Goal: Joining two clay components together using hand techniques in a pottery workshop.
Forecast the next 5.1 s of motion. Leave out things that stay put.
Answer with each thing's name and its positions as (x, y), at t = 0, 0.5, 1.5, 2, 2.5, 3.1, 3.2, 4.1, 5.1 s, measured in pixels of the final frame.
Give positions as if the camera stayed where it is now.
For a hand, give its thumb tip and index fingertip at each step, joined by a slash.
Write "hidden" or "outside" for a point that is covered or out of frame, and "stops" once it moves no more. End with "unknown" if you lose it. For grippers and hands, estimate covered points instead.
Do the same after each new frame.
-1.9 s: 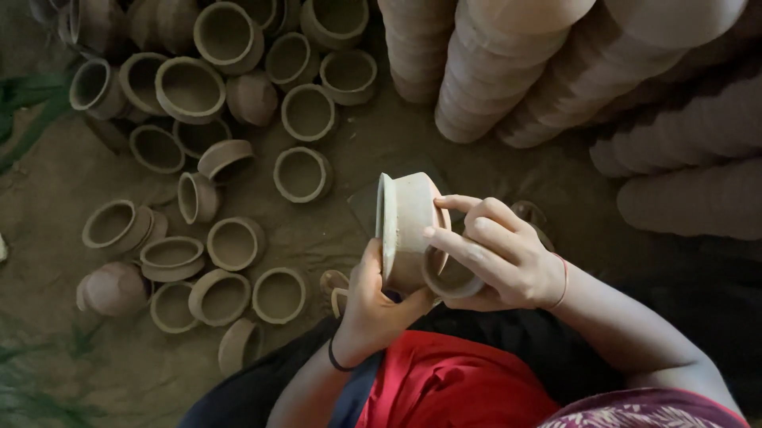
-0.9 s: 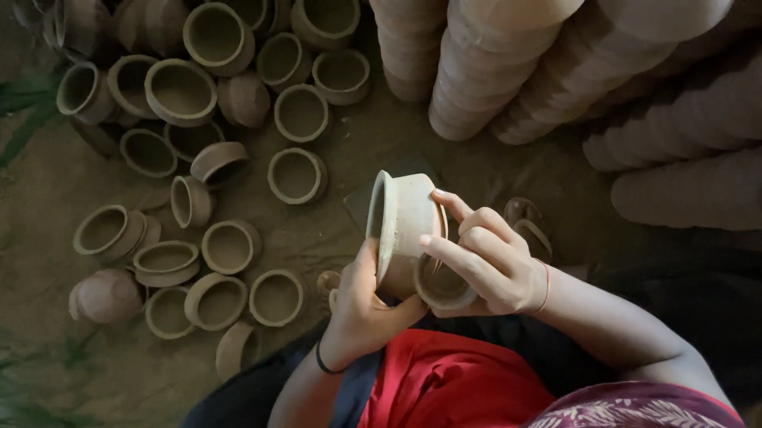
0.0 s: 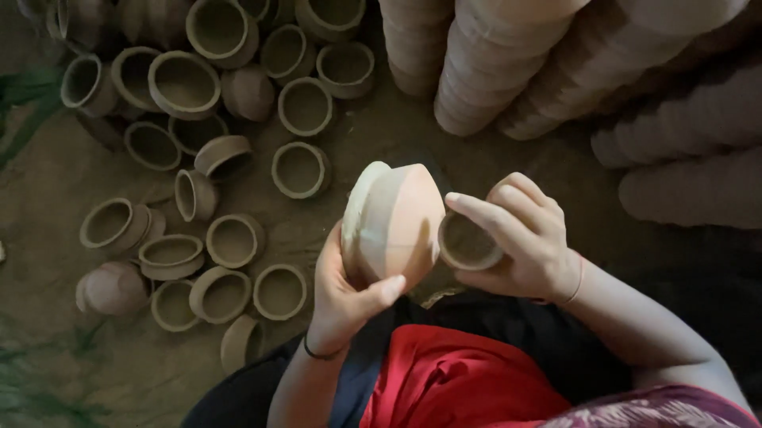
pale clay pot with flared rim: (392, 226) (423, 242) (426, 238) (416, 233) (443, 250) (425, 230) (425, 227) (424, 224) (383, 219)
small ring-shaped scraper: (470, 239) (455, 284) (465, 270) (426, 260) (438, 251) (453, 239) (436, 249) (427, 248) (424, 273)
left hand: (399, 281)/(374, 209) (431, 305)/(414, 233) (381, 284)/(403, 222) (351, 226)/(407, 207) (451, 307)/(421, 303) (401, 246)/(407, 267) (387, 250)/(411, 259) (383, 253)/(389, 246) (334, 223)/(344, 251)
right hand: (450, 264)/(454, 193) (431, 302)/(436, 240) (426, 295)/(438, 233) (408, 277)/(407, 230) (429, 230)/(400, 208) (415, 259)/(455, 197) (405, 268)/(440, 210) (405, 290)/(419, 207) (413, 284)/(411, 233)

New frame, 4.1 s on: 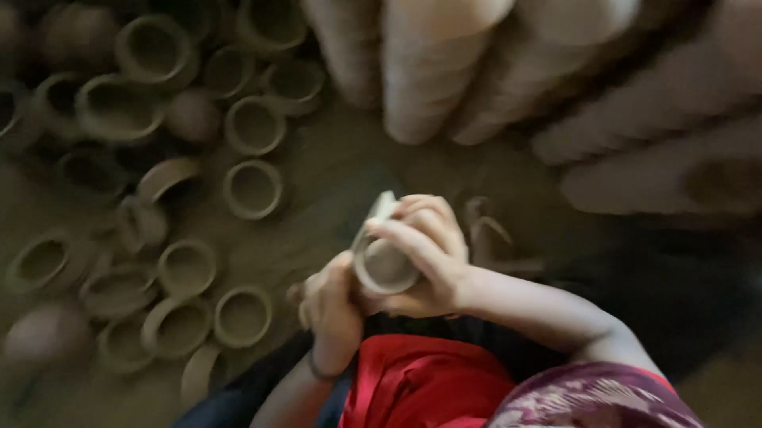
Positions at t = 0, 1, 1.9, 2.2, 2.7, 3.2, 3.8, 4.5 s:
pale clay pot with flared rim: (383, 238) (345, 235) (334, 235) (376, 238) (394, 245) (372, 250) (382, 250) (374, 233)
small ring-shaped scraper: (387, 263) (386, 289) (380, 273) (397, 271) (402, 287) (412, 301) (504, 143) (432, 264)
left hand: (345, 270)/(353, 261) (294, 244)/(309, 270) (270, 212)/(300, 222) (339, 251)/(339, 240) (357, 240)/(364, 275) (305, 225)/(343, 221) (315, 231)/(360, 216) (299, 244)/(334, 216)
right hand: (369, 307)/(375, 223) (377, 299)/(369, 251) (370, 300)/(375, 239) (379, 296)/(389, 239) (375, 301)/(389, 244) (393, 305)/(399, 256) (529, 150)/(476, 139) (419, 298)/(428, 227)

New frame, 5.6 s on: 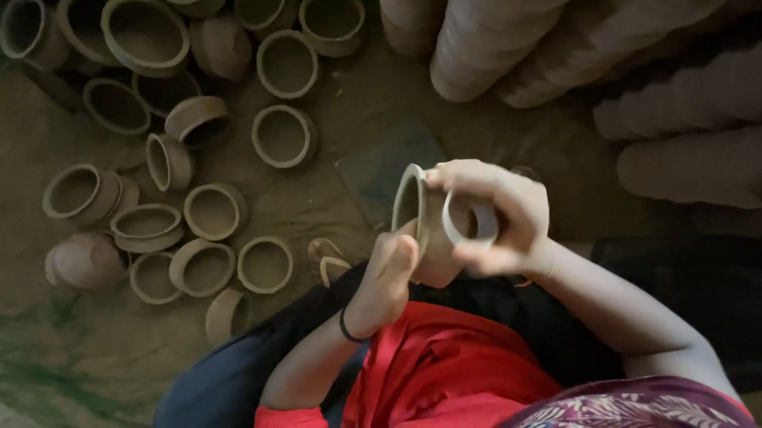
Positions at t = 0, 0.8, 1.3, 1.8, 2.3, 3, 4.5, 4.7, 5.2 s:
pale clay pot with flared rim: (431, 224) (444, 235) (450, 225) (446, 226) (418, 225) (415, 231) (404, 195) (414, 194) (406, 186)
small ring-shaped scraper: (469, 220) (497, 198) (515, 184) (478, 150) (475, 216) (417, 221) hidden hidden hidden
left hand: (408, 240)/(447, 225) (467, 306)/(431, 285) (455, 259)/(455, 258) (452, 270)/(444, 267) (390, 232)/(432, 233) (357, 206)/(425, 211) (421, 221)/(419, 220) (419, 220)/(414, 223) (423, 206)/(417, 218)
right hand: (456, 252)/(449, 177) (485, 142)/(460, 148) (535, 201)/(502, 149) (492, 144)/(465, 132) (453, 245)/(445, 169) (397, 238)/(413, 186) (384, 165)/(379, 167) (361, 217)/(363, 211) (414, 155)/(411, 148)

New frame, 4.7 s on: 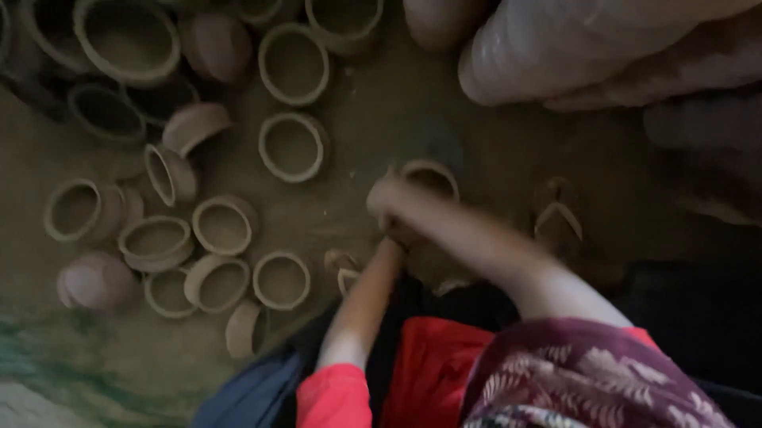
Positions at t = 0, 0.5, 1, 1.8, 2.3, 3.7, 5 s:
pale clay pot with flared rim: (426, 190) (418, 182) (403, 190) (418, 197) (416, 197) (397, 182) (398, 158)
small ring-shaped scraper: hidden hidden (473, 179) hidden hidden (453, 195) (436, 166)
left hand: (432, 219)/(427, 221) (436, 203)/(430, 216) (404, 220)/(397, 211) (446, 214)/(446, 196) (446, 212)/(444, 199) (440, 180)/(422, 166) (382, 178)/(379, 178)
right hand: (374, 227)/(374, 217) (430, 156)/(426, 143) (478, 162)/(470, 155) (413, 158)/(404, 163) (374, 187)/(373, 184) (453, 182)/(455, 165) (420, 175)/(426, 144)

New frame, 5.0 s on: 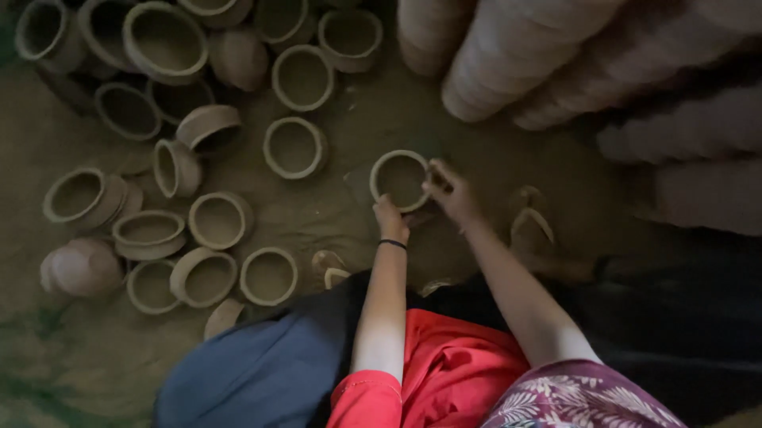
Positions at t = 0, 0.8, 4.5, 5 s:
pale clay pot with flared rim: (401, 181) (446, 189) hidden hidden
small ring-shaped scraper: (437, 182) (416, 220) (401, 226) (408, 227)
left hand: (386, 196)/(382, 198) (415, 190)/(426, 199) (399, 211)/(400, 216) (401, 210)/(405, 214)
right hand: (423, 187)/(429, 163) (463, 204)/(455, 202) unknown

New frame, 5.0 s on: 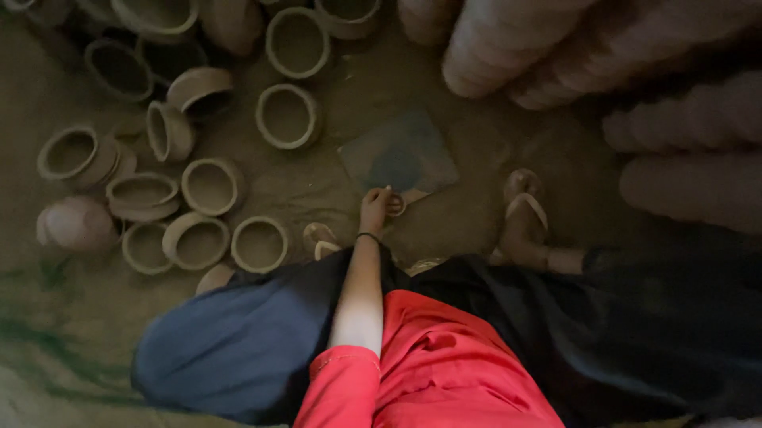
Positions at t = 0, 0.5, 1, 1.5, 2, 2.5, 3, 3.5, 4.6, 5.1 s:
small ring-shaped scraper: (394, 204) (399, 203) (394, 195) (422, 181) (429, 166) (428, 169) (437, 165) (443, 167) (485, 158) (455, 233)
rough clay pot with flared rim: hidden hidden hidden hidden outside outside (342, 145) (343, 169) (444, 212) (387, 208)
left hand: (388, 187)/(392, 192) (382, 181)/(393, 193) (367, 171)/(397, 172) (403, 156)/(402, 153) (359, 11)/outside outside (293, 141)/(311, 129) (276, 176)/(302, 147) (444, 268)/(434, 226) (351, 239)/(398, 168)

